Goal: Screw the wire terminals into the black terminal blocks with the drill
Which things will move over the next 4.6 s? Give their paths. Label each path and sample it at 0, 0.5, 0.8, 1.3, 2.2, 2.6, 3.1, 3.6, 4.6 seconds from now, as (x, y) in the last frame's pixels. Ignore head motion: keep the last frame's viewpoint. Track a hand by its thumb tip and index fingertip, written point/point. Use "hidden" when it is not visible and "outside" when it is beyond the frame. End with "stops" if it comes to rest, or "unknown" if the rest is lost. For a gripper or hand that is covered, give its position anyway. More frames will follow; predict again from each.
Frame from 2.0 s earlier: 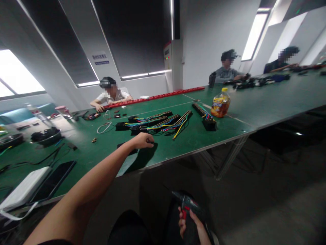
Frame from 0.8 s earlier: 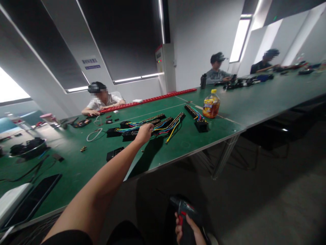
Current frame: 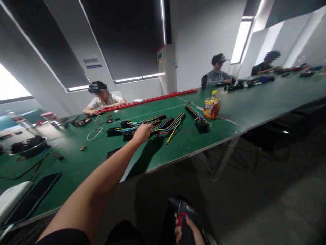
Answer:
left hand: (152, 129)/(154, 129) (143, 152)/(146, 146) (144, 151)/(144, 151) (153, 157)/(155, 158) (156, 139)/(156, 135) (157, 141)/(159, 137) (153, 134)/(153, 134) (156, 135)/(158, 133) (156, 135)/(160, 134)

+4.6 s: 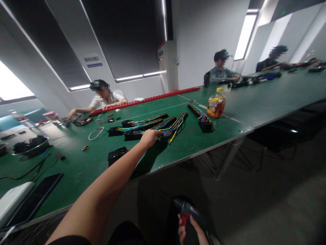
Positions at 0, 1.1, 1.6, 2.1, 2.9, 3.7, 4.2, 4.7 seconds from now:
black and red cordless drill: (186, 212) (186, 212) hidden hidden (179, 212) (181, 210) (185, 210) (181, 209)
black terminal block housing: (118, 155) (118, 155) (118, 155) (118, 155) (118, 156) (142, 151) (182, 135) (183, 135)
black strip with loose colored wires: (176, 125) (179, 124) (184, 116) stops
left hand: (158, 135)/(162, 133) (172, 131)/(172, 132) (183, 122)/(181, 122) (171, 132)/(171, 127) (118, 161)/(117, 150) (138, 156)/(139, 149) (178, 138)/(173, 131) (133, 139)/(130, 130)

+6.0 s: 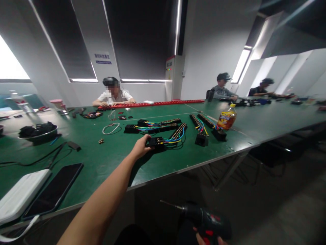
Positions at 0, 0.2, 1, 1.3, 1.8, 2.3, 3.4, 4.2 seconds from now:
black and red cordless drill: (212, 212) (215, 212) (192, 179) (189, 177) (188, 174) (191, 165) (195, 163) (194, 161)

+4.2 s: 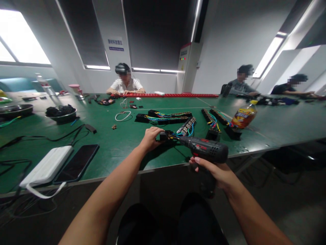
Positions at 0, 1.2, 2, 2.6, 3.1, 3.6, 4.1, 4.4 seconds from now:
black and red cordless drill: (207, 154) (207, 153) (205, 149) (205, 148) (207, 146) (207, 147) (207, 149) (204, 146)
right hand: (195, 158)/(193, 157) (196, 158)/(194, 156) (193, 153)/(192, 151) (194, 153)/(193, 151) (195, 151)/(196, 152) (197, 153)/(196, 150) (197, 154)/(196, 152) (194, 152)/(193, 150)

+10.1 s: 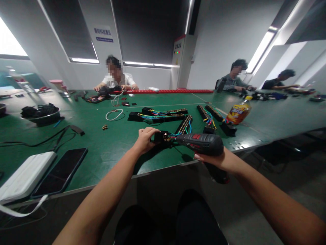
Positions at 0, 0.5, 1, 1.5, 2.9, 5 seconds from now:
black and red cordless drill: (205, 148) (217, 161) (190, 153) (190, 154) (191, 156) (222, 206)
left hand: (159, 141)/(159, 133) (157, 140)/(156, 132) (157, 141)/(153, 134) (153, 142)/(151, 135) (158, 140)/(157, 134) (161, 136)/(159, 133)
right hand: (195, 157)/(196, 152) (205, 164)/(201, 161) (179, 153)/(179, 154) (181, 153)/(179, 153) (182, 154)/(180, 154) (220, 213)/(210, 217)

